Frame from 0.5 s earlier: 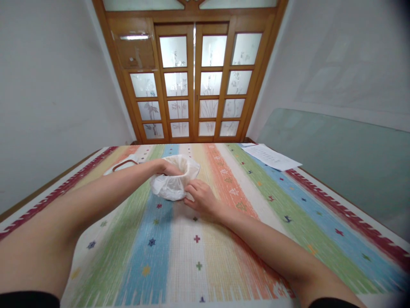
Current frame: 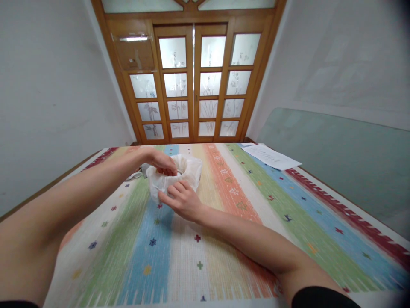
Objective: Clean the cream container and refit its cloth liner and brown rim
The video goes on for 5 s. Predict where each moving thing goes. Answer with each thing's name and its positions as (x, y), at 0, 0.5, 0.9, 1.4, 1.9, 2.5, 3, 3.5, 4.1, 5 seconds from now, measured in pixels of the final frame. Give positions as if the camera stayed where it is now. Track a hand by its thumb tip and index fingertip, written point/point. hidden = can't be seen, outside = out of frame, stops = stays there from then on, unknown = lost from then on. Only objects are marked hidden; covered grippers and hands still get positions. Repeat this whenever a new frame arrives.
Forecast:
cream container: (174, 181) (178, 182) (176, 184) (174, 184) (173, 182) (164, 178) (169, 180) (172, 184) (172, 192) (173, 193)
white liner: (176, 175) (181, 175) (176, 179) (174, 178) (175, 175) (167, 168) (171, 169) (173, 172) (175, 176) (175, 177)
left hand: (177, 176)/(173, 179) (183, 185)/(177, 185) (177, 154)/(179, 154) (168, 174)/(161, 151) (177, 184)/(173, 168) (173, 178)/(148, 160) (175, 180)/(152, 161) (170, 183)/(162, 159) (163, 184)/(167, 162) (164, 188)/(166, 163)
right hand: (166, 198)/(162, 196) (172, 204)/(174, 203) (180, 170)/(177, 155) (181, 185)/(186, 156) (175, 186)/(189, 156) (177, 180)/(183, 167) (188, 169)/(188, 168) (186, 179)/(185, 155) (189, 180)/(186, 152) (190, 180)/(183, 156)

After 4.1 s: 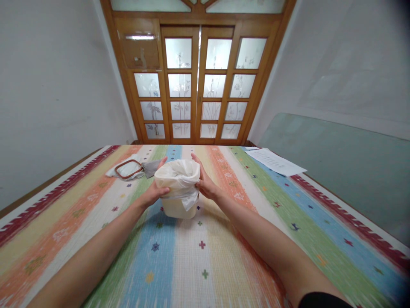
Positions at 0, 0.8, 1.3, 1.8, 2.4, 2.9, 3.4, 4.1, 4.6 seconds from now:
cream container: (178, 195) (179, 197) (179, 196) (174, 183) (180, 187) (178, 182) stops
white liner: (181, 178) (181, 180) (181, 179) (174, 169) (180, 173) (178, 169) stops
right hand: (197, 184)/(192, 154) (198, 183)/(189, 157) (197, 182)/(189, 159) (188, 177)/(194, 161) (184, 187)/(185, 163) (184, 181)/(190, 162) (190, 178)/(194, 162) (190, 179)/(191, 167) (198, 179)/(195, 173)

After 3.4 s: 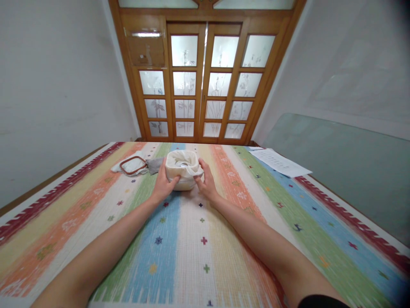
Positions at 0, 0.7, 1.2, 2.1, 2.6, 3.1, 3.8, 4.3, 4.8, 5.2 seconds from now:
brown rim: (133, 164) (133, 164) (132, 165) hidden hidden (146, 142) (179, 145) (180, 153) (181, 156) (181, 157)
gray cloth: (155, 165) (155, 165) (155, 165) (158, 162) (135, 164) hidden hidden hidden (147, 162) (147, 162)
left hand: (179, 176)/(168, 158) (142, 164)/(145, 162) (135, 172)/(135, 172) (156, 157)/(156, 155) (135, 153)/(130, 148) (140, 130)/(139, 131) (180, 160)/(185, 149) (167, 158)/(171, 149) (166, 164)/(169, 152) (167, 166)/(170, 158)
right hand: (194, 176)/(199, 159) (194, 177)/(195, 165) (201, 177)/(199, 170) (202, 173)/(201, 170) (202, 173)/(201, 171) (212, 160)/(210, 158) (191, 154)/(188, 147) (196, 157)/(191, 153) (196, 160)/(189, 158) (197, 160)/(190, 159)

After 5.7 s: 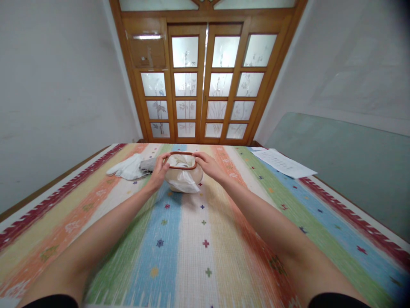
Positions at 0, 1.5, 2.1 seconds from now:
right hand: (195, 158)/(191, 156) (178, 167)/(177, 153) (173, 164)/(175, 155)

